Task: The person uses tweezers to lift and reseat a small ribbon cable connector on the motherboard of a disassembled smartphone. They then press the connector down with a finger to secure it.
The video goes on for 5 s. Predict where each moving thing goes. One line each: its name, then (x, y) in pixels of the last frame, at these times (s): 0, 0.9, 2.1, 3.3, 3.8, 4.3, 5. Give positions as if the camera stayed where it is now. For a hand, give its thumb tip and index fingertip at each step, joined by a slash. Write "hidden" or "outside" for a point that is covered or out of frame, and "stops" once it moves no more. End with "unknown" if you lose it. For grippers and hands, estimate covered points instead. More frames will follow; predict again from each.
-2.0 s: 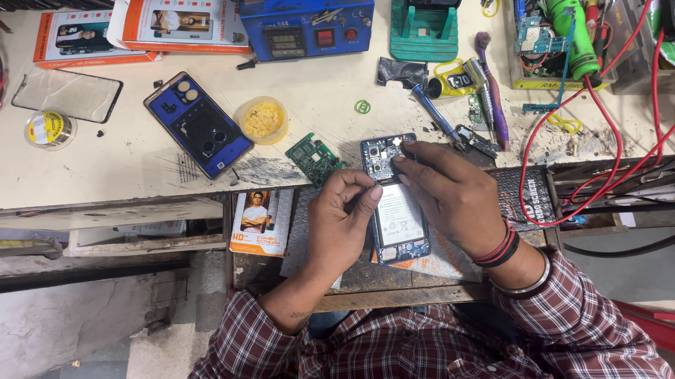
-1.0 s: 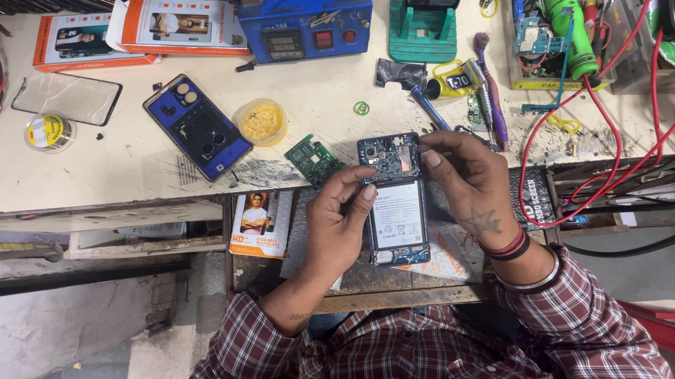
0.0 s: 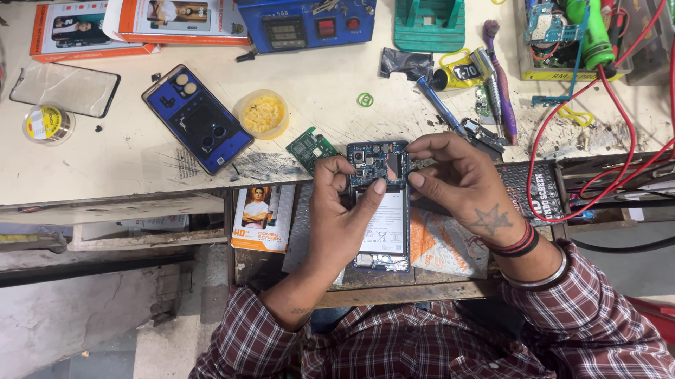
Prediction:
opened blue smartphone with exposed motherboard and battery: (380, 205) (375, 208) (371, 198) (380, 220) (383, 245) (350, 224) (310, 191)
left hand: (379, 184)/(357, 170) (374, 192)/(353, 166) (369, 177)/(351, 143) (378, 204)/(369, 169) (384, 230)/(383, 195) (344, 205)/(333, 170) (297, 185)/(270, 161)
right hand: (415, 182)/(412, 154) (408, 185)/(403, 153) (498, 88)/(501, 68) (633, 130)/(622, 129) (501, 191)/(503, 186) (474, 137)/(483, 127) (472, 114)/(479, 110)

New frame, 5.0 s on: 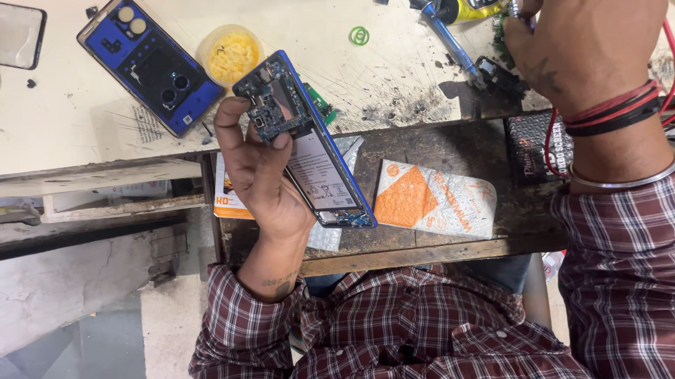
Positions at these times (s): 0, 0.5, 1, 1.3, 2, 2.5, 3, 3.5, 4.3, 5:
opened blue smartphone with exposed motherboard and battery: (306, 147) (305, 154) (306, 164) (332, 173) (356, 174) (357, 161) (363, 158) (364, 157) (363, 159) (365, 166)
long metal tweezers: hidden hidden (358, 170) (439, 216) (562, 139) (510, 115) (501, 127) (496, 125) (487, 94) (470, 89)
left hand: (287, 140)/(248, 106) (285, 145)/(243, 111) (286, 148)/(246, 108) (318, 154)/(287, 110) (346, 152)/(322, 110) (348, 141)/(323, 100) (356, 141)/(328, 102) (355, 139)/(327, 104) (356, 142)/(328, 103) (357, 142)/(334, 100)
right hand: (524, 33)/(536, 27) (362, 188)/(352, 172) (393, 193)/(372, 168) (455, 232)/(439, 212) (518, 143)/(523, 133) (471, 122)/(481, 114) (451, 134)/(468, 115) (448, 133)/(460, 118) (458, 111)/(458, 103) (461, 97)/(459, 92)

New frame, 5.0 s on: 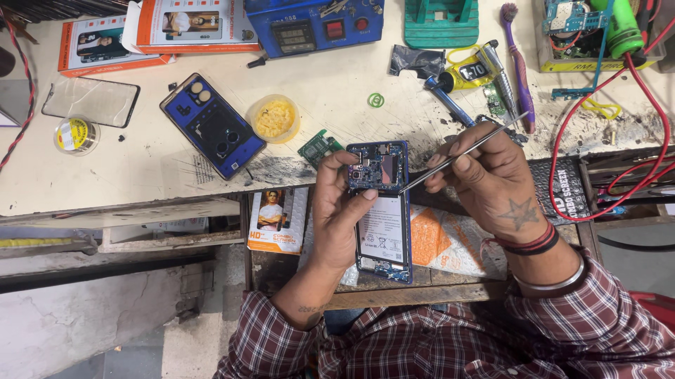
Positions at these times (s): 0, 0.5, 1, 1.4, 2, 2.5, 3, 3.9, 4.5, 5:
long metal tweezers: (464, 153) (470, 150) (466, 147) (485, 156) (477, 153) (464, 149) (461, 151) (468, 154) (463, 146) (464, 146)
left hand: (374, 191)/(356, 157) (376, 189)/(360, 155) (378, 189)/(358, 153) (377, 187)/(357, 154) (378, 190)/(358, 156) (380, 191)/(361, 158) (381, 193)/(364, 158) (382, 198)/(371, 160) (379, 191)/(369, 154) (381, 190)/(369, 154)

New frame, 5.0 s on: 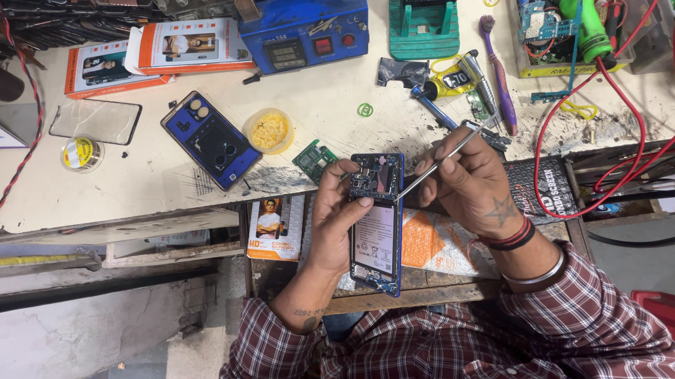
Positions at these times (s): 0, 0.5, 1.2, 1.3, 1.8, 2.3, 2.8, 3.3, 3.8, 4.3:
opened blue smartphone with exposed motherboard and battery: (377, 222) (376, 215) (374, 217) (375, 218) (375, 218) (376, 219) (376, 218) (384, 222) (386, 224) (397, 227)
long metal tweezers: (446, 157) (459, 162) (461, 161) (460, 162) (460, 166) (461, 168) (479, 163) (431, 181) (435, 180) (441, 180)
left hand: (371, 201)/(358, 167) (369, 197)/(351, 167) (370, 199)/(351, 171) (371, 201)/(351, 172) (371, 195)/(355, 172) (373, 194)/(355, 172) (371, 194)/(352, 175) (385, 205)/(367, 185) (382, 207)/(354, 168) (391, 206)/(390, 186)
right hand: (451, 161)/(446, 157) (461, 170)/(460, 159) (454, 169)/(453, 161) (452, 171)/(451, 163) (453, 174)/(452, 165) (455, 180)/(454, 169) (477, 167)/(470, 157) (404, 203)/(417, 195) (405, 203)/(426, 208) (415, 205)/(413, 195)

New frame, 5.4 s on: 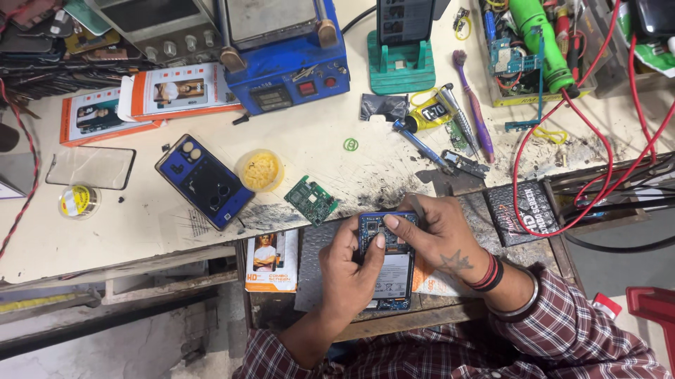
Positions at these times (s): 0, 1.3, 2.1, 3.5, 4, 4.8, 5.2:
opened blue smartphone with exposed motherboard and battery: (386, 260) (396, 249) (402, 240) (411, 238) (411, 236) (423, 213) (416, 219)
long metal tweezers: (419, 211) (426, 194) (439, 189) (452, 186) (449, 188) (459, 161) (448, 169)
left hand: (381, 237)/(376, 218) (390, 235)/(390, 213) (394, 232)/(399, 220) (407, 236)/(410, 227) (403, 227)/(411, 223) (430, 210)/(427, 197) (421, 208)/(418, 199)
right hand: (388, 221)/(403, 228) (402, 207)/(406, 214) (414, 200)/(418, 210) (424, 197)/(424, 203) (425, 198)/(426, 203) (437, 172)/(434, 177) (426, 180)/(427, 186)

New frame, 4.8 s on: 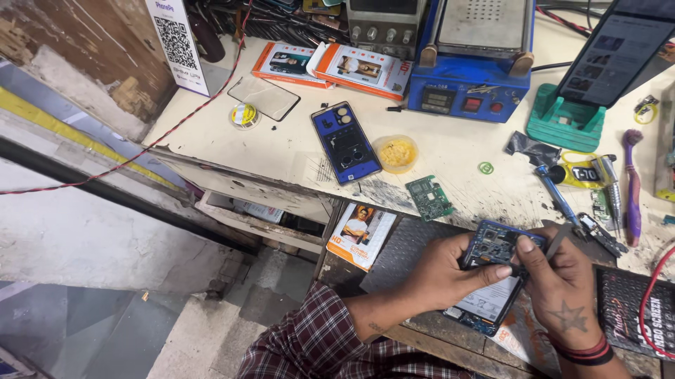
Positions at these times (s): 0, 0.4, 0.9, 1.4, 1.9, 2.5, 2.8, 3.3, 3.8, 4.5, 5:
opened blue smartphone with exposed motherboard and battery: (493, 276) (482, 277) (474, 279) (458, 289) (447, 273) (453, 271) (455, 272) (446, 276) stops
long metal tweezers: (556, 243) (540, 246) (531, 251) (522, 254) (519, 257) (516, 269) (514, 274) (510, 277) (508, 273) (514, 274) (517, 283)
left hand: (506, 273)/(507, 261) (496, 267)/(495, 259) (491, 270)/(491, 258) (473, 276)/(477, 269) (459, 258)/(462, 247) (461, 258)/(459, 247) (464, 264)/(459, 250) (458, 265)/(451, 251) (460, 261)/(454, 249) (459, 264)/(452, 253) (460, 268)/(450, 259)
right hand: (525, 243)/(519, 247) (510, 246)/(508, 253) (502, 250)/(498, 253) (504, 258)/(483, 251) (484, 267)/(477, 238) (475, 260)/(489, 232) (474, 258)/(490, 240) (469, 262)/(483, 235) (471, 261)/(481, 240) (475, 266)/(473, 238) (474, 269)/(475, 244)

